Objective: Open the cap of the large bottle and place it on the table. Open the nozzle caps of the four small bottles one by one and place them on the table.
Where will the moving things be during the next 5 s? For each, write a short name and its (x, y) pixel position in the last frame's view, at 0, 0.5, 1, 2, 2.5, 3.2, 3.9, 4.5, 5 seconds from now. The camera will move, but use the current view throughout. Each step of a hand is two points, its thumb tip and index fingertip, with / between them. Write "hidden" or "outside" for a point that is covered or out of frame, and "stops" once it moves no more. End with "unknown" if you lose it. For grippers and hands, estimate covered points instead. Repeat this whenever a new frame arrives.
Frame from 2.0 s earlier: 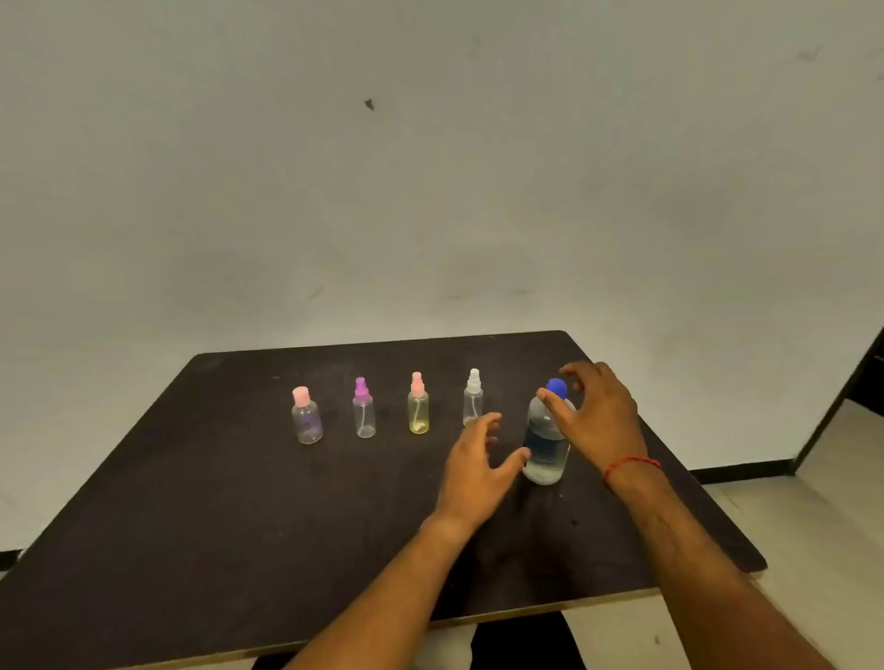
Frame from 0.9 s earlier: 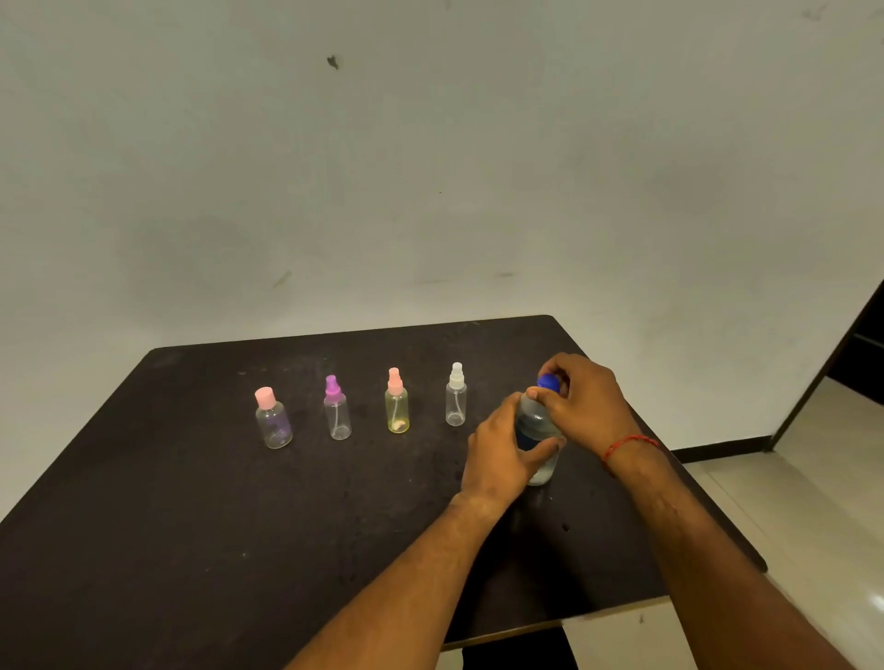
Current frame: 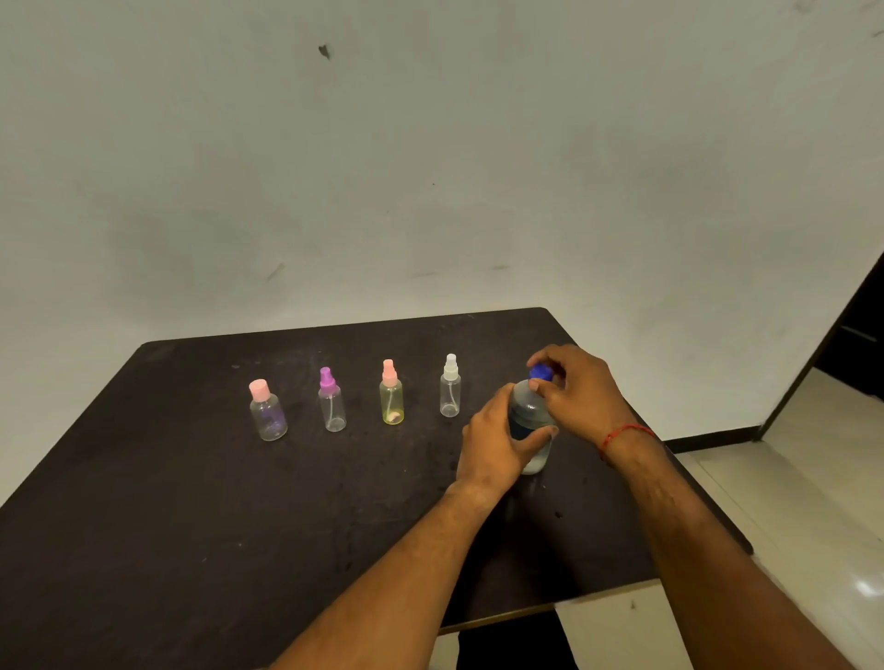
blue bottle cap: (540, 373) (547, 372) (573, 471) (568, 494) stops
white spray nozzle: (450, 366) (450, 366) (450, 366) (450, 366) (450, 366) (448, 367) (441, 376) (439, 389) (433, 387)
small clear bottle: (449, 398) (449, 398) (449, 398) (449, 398) (449, 398) (439, 403) (430, 409) (431, 420) (426, 419)
left hand: (557, 429)/(533, 389) (558, 428)/(531, 389) (558, 431)/(528, 390) (462, 428)/(446, 407) (409, 425)/(401, 411) (431, 419)/(411, 392) (444, 418)/(437, 406) (444, 430)/(441, 411) (437, 430)/(433, 413)
right hand: (532, 385)/(529, 368) (535, 386)/(534, 368) (564, 478)/(578, 462) (535, 467)/(545, 453) (434, 404)/(446, 372) (440, 372)/(447, 370) (426, 386)/(431, 386) (433, 400)/(423, 387) (423, 395)/(424, 391)

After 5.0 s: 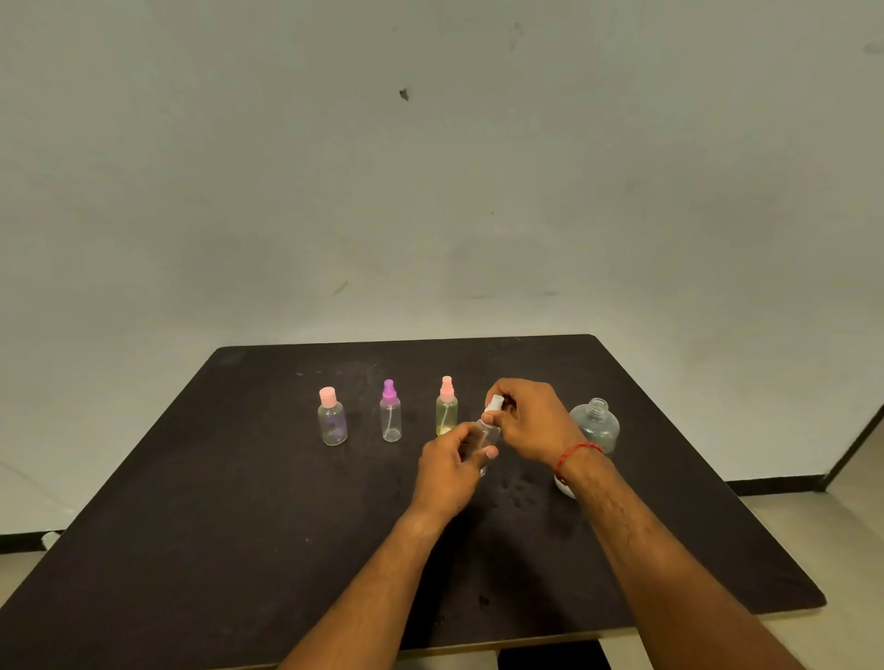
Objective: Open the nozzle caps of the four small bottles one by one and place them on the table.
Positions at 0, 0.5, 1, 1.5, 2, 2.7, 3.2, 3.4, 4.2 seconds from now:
white spray nozzle: (495, 406) (492, 403) (490, 400) (491, 396) (494, 398) (510, 395) (544, 406) (528, 431) (516, 436)
small clear bottle: (483, 437) (481, 437) (478, 435) (477, 432) (478, 434) (483, 432) (477, 426) (478, 420) (492, 412)
left hand: (495, 449)/(492, 432) (493, 446)/(489, 427) (490, 443)/(484, 418) (490, 441)/(484, 416) (491, 445)/(486, 424) (492, 447)/(489, 424) (488, 437)/(484, 428) (488, 433)/(485, 424) (498, 425)/(495, 414)
right hand: (484, 414)/(486, 409) (472, 412)/(489, 406) (468, 414)/(479, 388) (470, 405)/(486, 389) (473, 405)/(489, 401) (503, 402)/(500, 394) (539, 405)/(544, 401) (523, 430)/(522, 419) (511, 435)/(522, 439)

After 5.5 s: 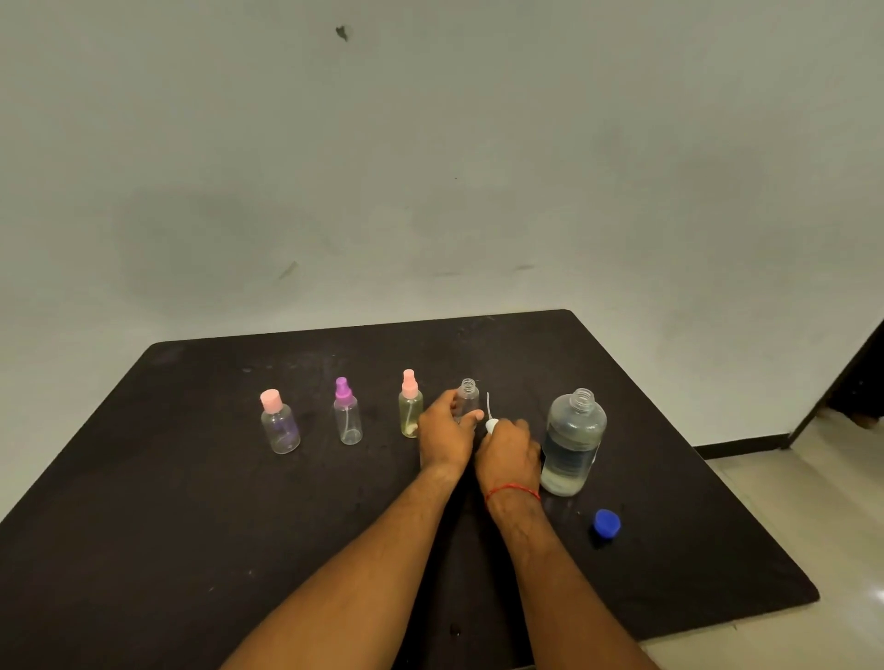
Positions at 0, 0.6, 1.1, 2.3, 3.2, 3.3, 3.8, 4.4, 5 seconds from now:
pink spray nozzle: (409, 381) (409, 381) (409, 381) (407, 380) (403, 386) (401, 386) (399, 388) (415, 372) (469, 396)
small yellowish bottle: (410, 414) (410, 414) (410, 414) (393, 413) stops
left hand: (479, 413)/(471, 401) (472, 428)/(459, 408) (427, 429)/(414, 418) (406, 404)/(416, 400) (413, 418)/(405, 397) (411, 418)/(403, 395) (412, 425)/(399, 399) stops
right hand: (491, 434)/(497, 434) (486, 444)/(496, 429) (459, 450)/(466, 438) (399, 377)/(407, 388) (397, 402)/(389, 392) (398, 398)/(382, 380) (400, 394)/(383, 378) (420, 368)/(400, 371) (460, 401)/(459, 392)

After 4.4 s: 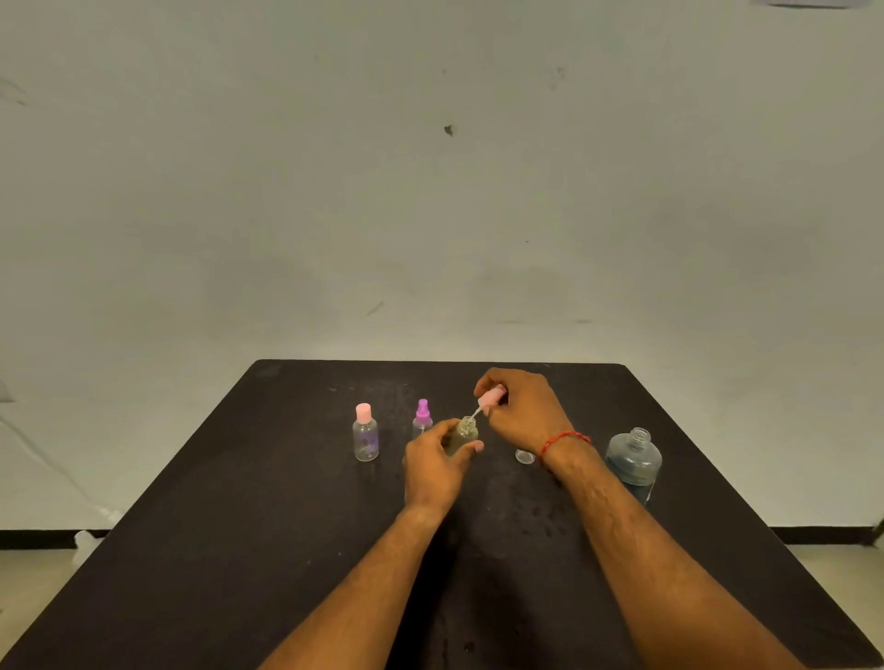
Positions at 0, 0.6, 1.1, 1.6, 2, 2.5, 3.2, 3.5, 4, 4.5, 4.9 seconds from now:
pink spray nozzle: (490, 398) (536, 424) (512, 464) (507, 461) (506, 458) (503, 457) (500, 459) (483, 449) stops
left hand: (481, 443)/(464, 422) (476, 444)/(463, 426) (477, 448)/(468, 430) (483, 440)/(469, 422) (485, 441)/(467, 419) (477, 449)/(454, 425) (474, 454)/(445, 429) (458, 448)/(442, 434) (417, 451)/(403, 440) (408, 441)/(393, 426) (416, 443)/(401, 423)
right hand: (497, 395)/(479, 396) (527, 428)/(526, 420) (507, 465)/(514, 470) (503, 467)/(512, 474) (501, 463)/(513, 474) (499, 463)/(509, 475) (494, 467)/(508, 474) (491, 460)/(505, 464) (434, 428)/(446, 417) (415, 409)/(427, 407) (414, 411)/(420, 415)

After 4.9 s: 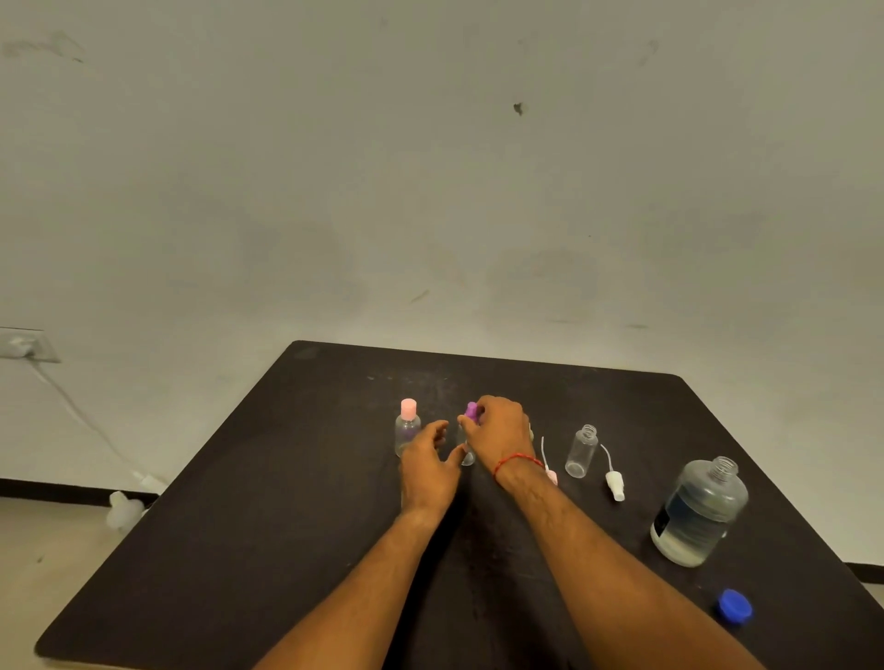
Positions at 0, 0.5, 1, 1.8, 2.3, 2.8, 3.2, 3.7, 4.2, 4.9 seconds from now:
purple spray nozzle: (471, 410) (473, 404) (472, 405) (471, 407) (471, 409) (471, 412) (471, 414) (472, 412) (472, 412) (515, 386)
left hand: (463, 446)/(447, 423) (472, 438)/(471, 424) (469, 442)/(470, 427) (469, 448)/(465, 425) (472, 448)/(471, 428) (465, 447)/(474, 441) (468, 447)/(473, 442) (468, 453)/(464, 430) (468, 452)/(462, 428) (463, 442)/(454, 423)
right hand: (463, 412)/(470, 416) (462, 404)/(471, 412) (465, 421)/(461, 394) (460, 417)/(470, 385) (462, 418)/(471, 390) (458, 428)/(467, 398) (463, 430)/(466, 409) (462, 421)/(467, 422) (458, 418)/(467, 418) (508, 393)/(505, 380)

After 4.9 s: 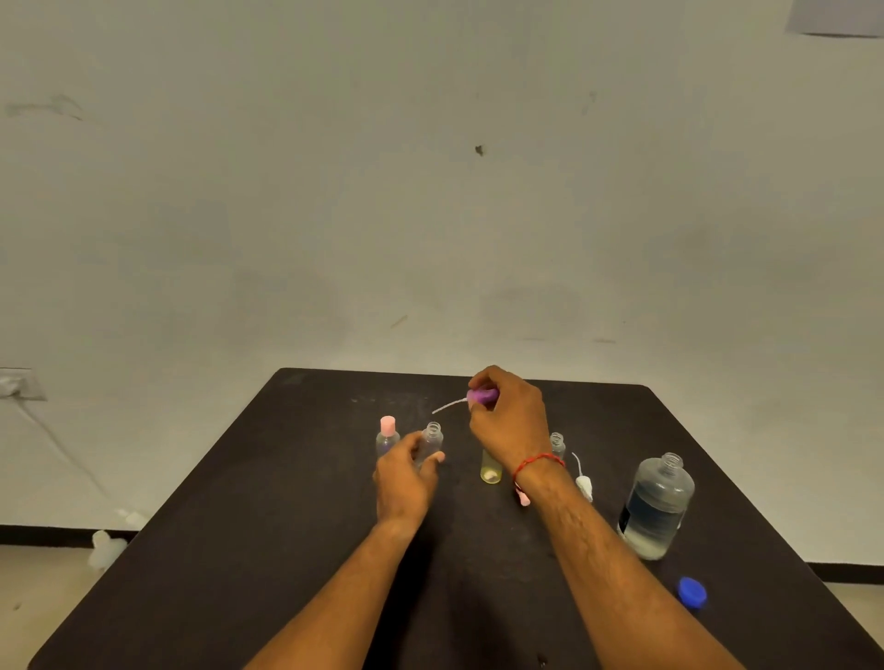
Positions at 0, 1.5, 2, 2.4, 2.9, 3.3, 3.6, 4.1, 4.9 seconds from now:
purple spray nozzle: (481, 397) (462, 480) (455, 480) (455, 480) (454, 481) hidden hidden hidden hidden
small bottle with pink cap: (387, 438) (387, 438) (387, 438) (387, 438) (387, 438) (387, 438) (387, 438) (383, 445) (364, 446)
left hand: (438, 453)/(430, 436) (443, 465)/(436, 447) (439, 468)/(430, 444) (435, 471)/(420, 445) (410, 468)/(398, 449) (385, 462)/(376, 449) (372, 461)/(359, 446) (372, 460)/(356, 439) (374, 455)/(365, 432)
right hand: (474, 404)/(471, 391) (461, 487)/(465, 489) (454, 478)/(464, 486) (454, 482)/(461, 491) (451, 481)/(465, 495) (420, 460)/(432, 459) (389, 439)/(403, 433) (371, 429)/(382, 415) (365, 424)/(369, 428)

